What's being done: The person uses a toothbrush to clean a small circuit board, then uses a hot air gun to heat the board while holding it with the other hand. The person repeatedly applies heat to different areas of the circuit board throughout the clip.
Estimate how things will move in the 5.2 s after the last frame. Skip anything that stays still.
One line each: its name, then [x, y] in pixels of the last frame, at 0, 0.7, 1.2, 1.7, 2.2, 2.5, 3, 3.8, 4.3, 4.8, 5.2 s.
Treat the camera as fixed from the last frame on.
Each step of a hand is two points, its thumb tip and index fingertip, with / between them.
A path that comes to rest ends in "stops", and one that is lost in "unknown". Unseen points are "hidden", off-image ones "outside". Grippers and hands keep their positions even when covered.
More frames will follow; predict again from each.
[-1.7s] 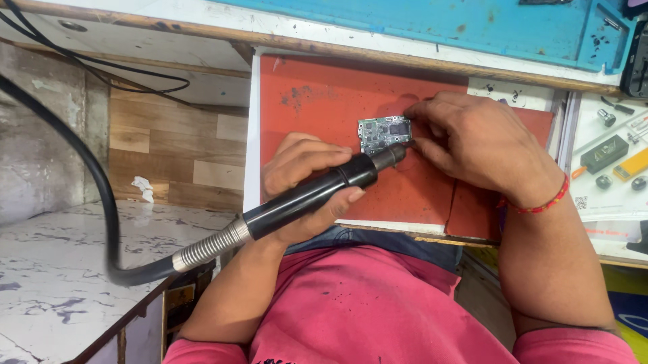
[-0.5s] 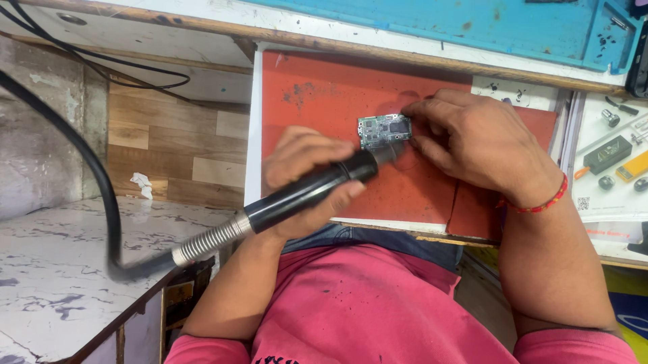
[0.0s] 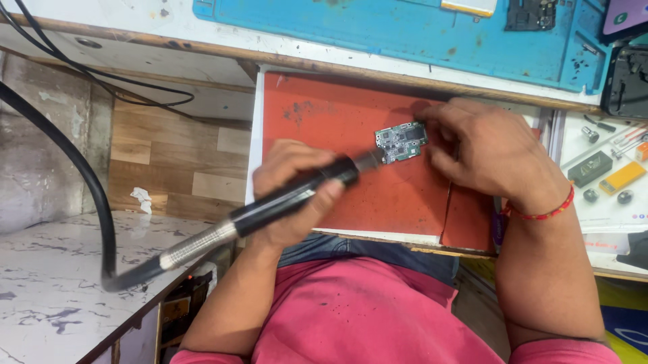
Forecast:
black hot air gun with hose: [294, 197] [285, 190] [295, 193] [306, 201] [319, 208] [311, 201] [304, 197] [309, 201] [316, 203] [303, 205] [286, 202]
left hand: [338, 185]/[326, 160] [335, 179]/[322, 154] [341, 183]/[327, 155] [352, 196]/[340, 164] [367, 207]/[353, 169] [363, 202]/[348, 166] [358, 197]/[344, 163] [354, 194]/[340, 161] [361, 196]/[344, 161] [346, 196]/[332, 164] [330, 191]/[320, 161]
right hand: [432, 149]/[422, 116] [417, 154]/[419, 117] [427, 146]/[428, 122] [422, 146]/[420, 122] [420, 146]/[418, 123] [421, 147]/[418, 123] [420, 147]/[412, 117] [421, 147]/[415, 121] [422, 151]/[420, 125] [417, 162]/[413, 125] [409, 166]/[398, 126]

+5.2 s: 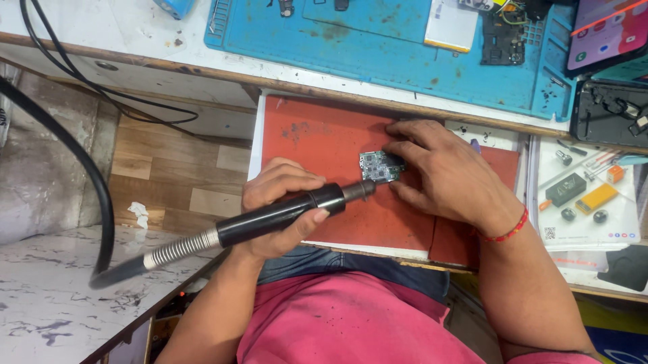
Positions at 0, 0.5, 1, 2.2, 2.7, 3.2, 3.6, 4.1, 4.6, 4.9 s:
black hot air gun with hose: [281, 215] [279, 205] [275, 202] [281, 207] [295, 212] [293, 215] [288, 207] [291, 209] [295, 214] [295, 209]
small circuit board: [382, 166] [382, 164] [380, 166] [379, 161] [377, 164] [373, 165] stops
left hand: [323, 206]/[315, 178] [325, 199]/[313, 173] [324, 197]/[310, 171] [329, 203]/[317, 173] [334, 205]/[323, 176] [335, 211]/[324, 178] [330, 200]/[318, 169] [331, 199]/[318, 170] [336, 208]/[324, 175] [336, 203]/[324, 172]

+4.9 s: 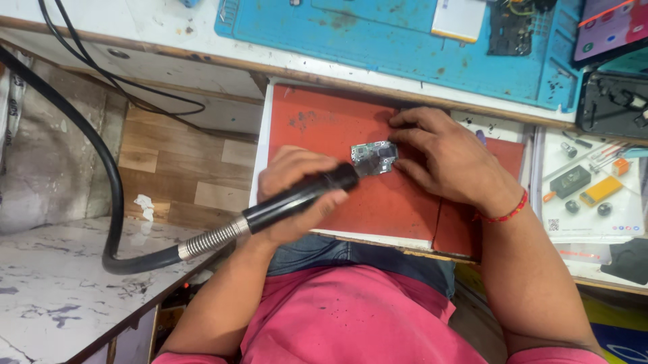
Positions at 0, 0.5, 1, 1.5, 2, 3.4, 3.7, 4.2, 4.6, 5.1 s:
black hot air gun with hose: [301, 198] [293, 193] [282, 189] [280, 187] [283, 188] [298, 202] [277, 186] [279, 186] [294, 200] [288, 186]
left hand: [341, 193]/[330, 163] [339, 192]/[327, 162] [329, 183]/[315, 158] [328, 180]/[315, 156] [330, 185]/[318, 161] [337, 196]/[323, 165] [326, 181]/[311, 156] [327, 181]/[314, 156] [333, 191]/[320, 163] [325, 174]/[315, 154]

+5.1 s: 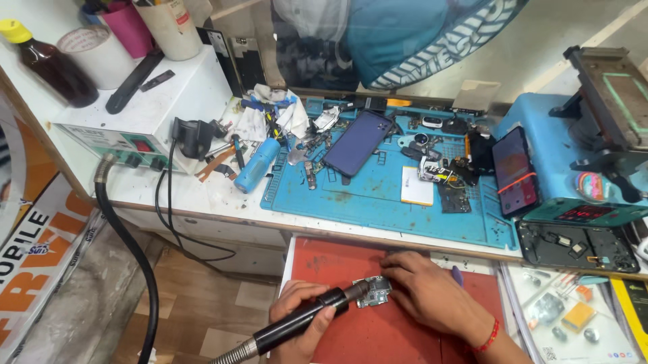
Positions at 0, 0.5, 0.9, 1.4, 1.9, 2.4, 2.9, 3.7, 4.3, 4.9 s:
black hot air gun with hose: [302, 321] [303, 321] [301, 322] [309, 330] [311, 333] [307, 334] [308, 332] [296, 318] [312, 334] [296, 319]
left hand: [334, 308]/[325, 289] [334, 310]/[327, 293] [335, 313]/[326, 292] [341, 322]/[332, 298] [344, 324]/[332, 298] [341, 320]/[329, 296] [343, 323]/[332, 298] [336, 310]/[323, 289] [346, 322]/[334, 297] [338, 314]/[327, 292]

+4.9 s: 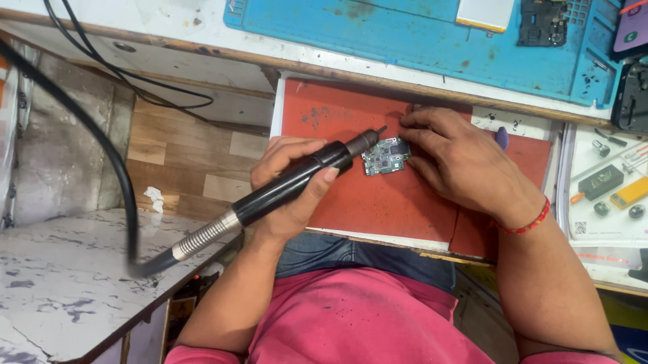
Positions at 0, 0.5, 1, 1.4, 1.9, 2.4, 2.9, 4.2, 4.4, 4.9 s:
black hot air gun with hose: [293, 184] [292, 185] [294, 186] [297, 196] [284, 191] [282, 189] [285, 189] [303, 196] [290, 184] [290, 183]
left hand: [343, 180]/[330, 155] [343, 179]/[329, 156] [344, 180]/[330, 153] [343, 189]/[331, 164] [329, 178]/[319, 161] [329, 177]/[318, 156] [331, 178]/[321, 156] [344, 184]/[331, 159] [337, 175]/[325, 151] [338, 175]/[328, 150]

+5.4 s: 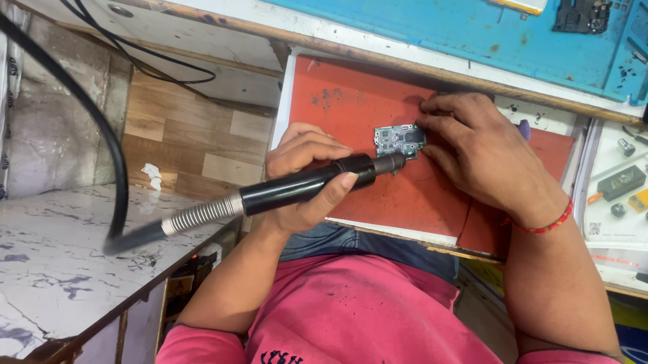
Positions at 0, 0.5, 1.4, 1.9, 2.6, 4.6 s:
black hot air gun with hose: [308, 185] [305, 180] [314, 191] [315, 188] [313, 179] [293, 183]
left hand: [355, 177]/[346, 156] [356, 176]/[344, 148] [356, 177]/[344, 149] [358, 178]/[344, 147] [357, 171]/[344, 141] [345, 176]/[337, 146]

